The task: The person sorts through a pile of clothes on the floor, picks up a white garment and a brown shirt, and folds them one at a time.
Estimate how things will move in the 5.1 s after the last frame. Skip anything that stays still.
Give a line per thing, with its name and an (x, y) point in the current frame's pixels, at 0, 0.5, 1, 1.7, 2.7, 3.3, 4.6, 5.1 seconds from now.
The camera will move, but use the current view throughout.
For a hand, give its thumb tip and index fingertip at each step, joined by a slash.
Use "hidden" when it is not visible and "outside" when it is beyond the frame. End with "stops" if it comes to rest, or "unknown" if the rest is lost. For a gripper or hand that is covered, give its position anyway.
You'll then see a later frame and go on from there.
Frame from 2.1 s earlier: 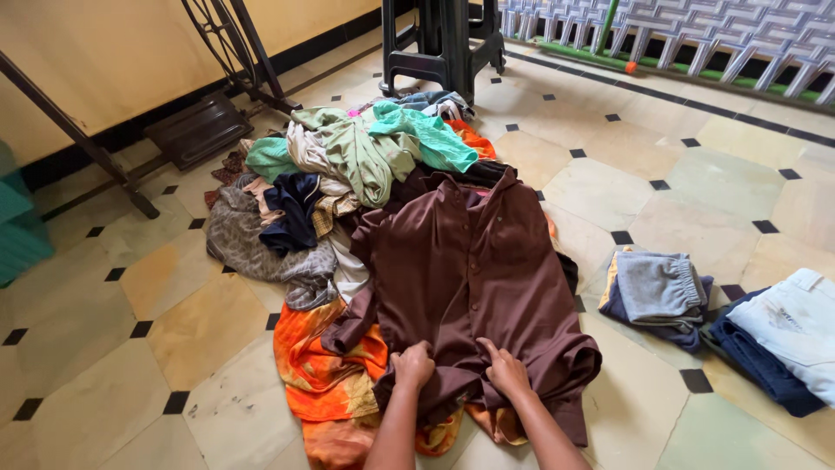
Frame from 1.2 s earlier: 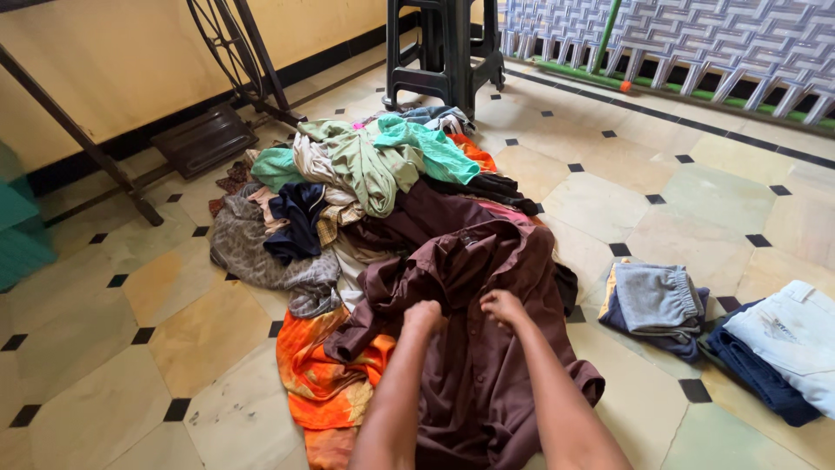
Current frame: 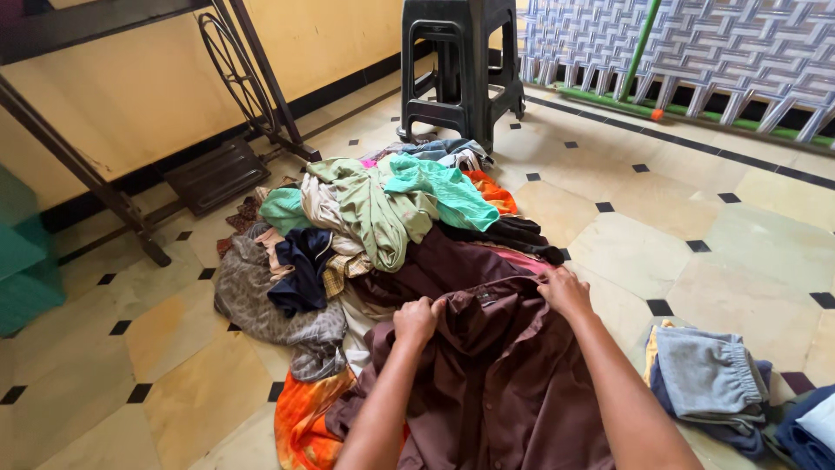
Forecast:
brown button-up shirt: (493, 389) (503, 379) (496, 375) (484, 363) stops
left hand: (444, 301)/(428, 307) (477, 304)/(454, 301) (421, 262)/(412, 246) (460, 297)/(460, 275) (469, 345)/(468, 335) (467, 337)/(471, 330) (479, 330)/(477, 329) (482, 328)/(480, 326)
right hand: (538, 289)/(542, 276) (535, 275)/(537, 268) (563, 246)/(562, 239) (494, 292)/(495, 285) (490, 325)/(499, 319) (495, 328)/(502, 330) (489, 327)/(488, 323) (489, 328)/(490, 323)

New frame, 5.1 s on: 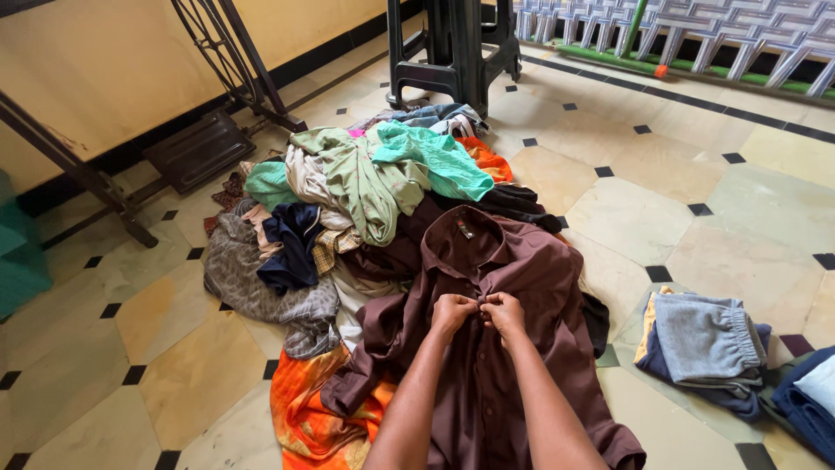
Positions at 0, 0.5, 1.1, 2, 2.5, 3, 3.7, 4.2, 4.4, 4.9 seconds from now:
right hand: (483, 306)/(484, 300) (487, 305)/(483, 299) (479, 303)/(482, 303) (476, 306)/(483, 303) (475, 305)/(481, 301) (478, 301)/(479, 301) (508, 314)/(509, 309) (498, 313)/(500, 306) (493, 312)/(502, 306) (495, 303)/(497, 303)

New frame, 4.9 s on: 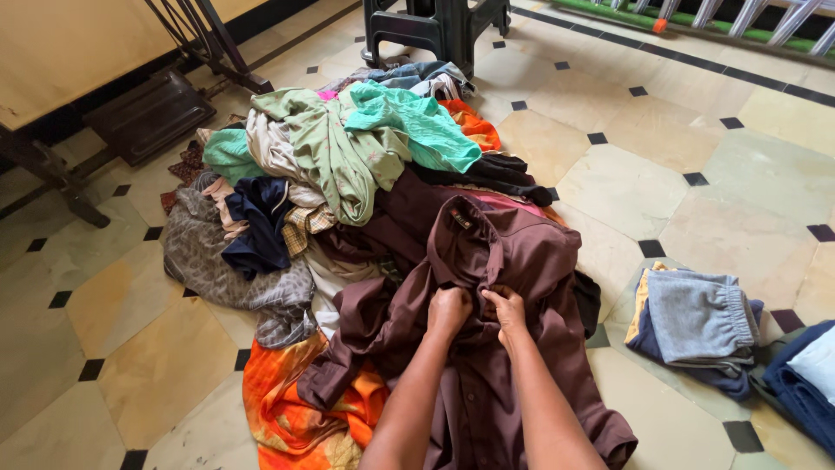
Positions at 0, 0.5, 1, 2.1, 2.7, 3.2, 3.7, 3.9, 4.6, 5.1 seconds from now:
left hand: (469, 301)/(468, 299) (473, 290)/(472, 284) (478, 288)/(478, 282) (480, 285)/(480, 279) (477, 280)/(479, 277) (490, 282)/(485, 280) (482, 276)/(477, 278) stops
right hand: (484, 291)/(486, 291) (493, 286)/(493, 286) (504, 284)/(501, 285) (491, 289)/(492, 286) (481, 285)/(484, 286) stops

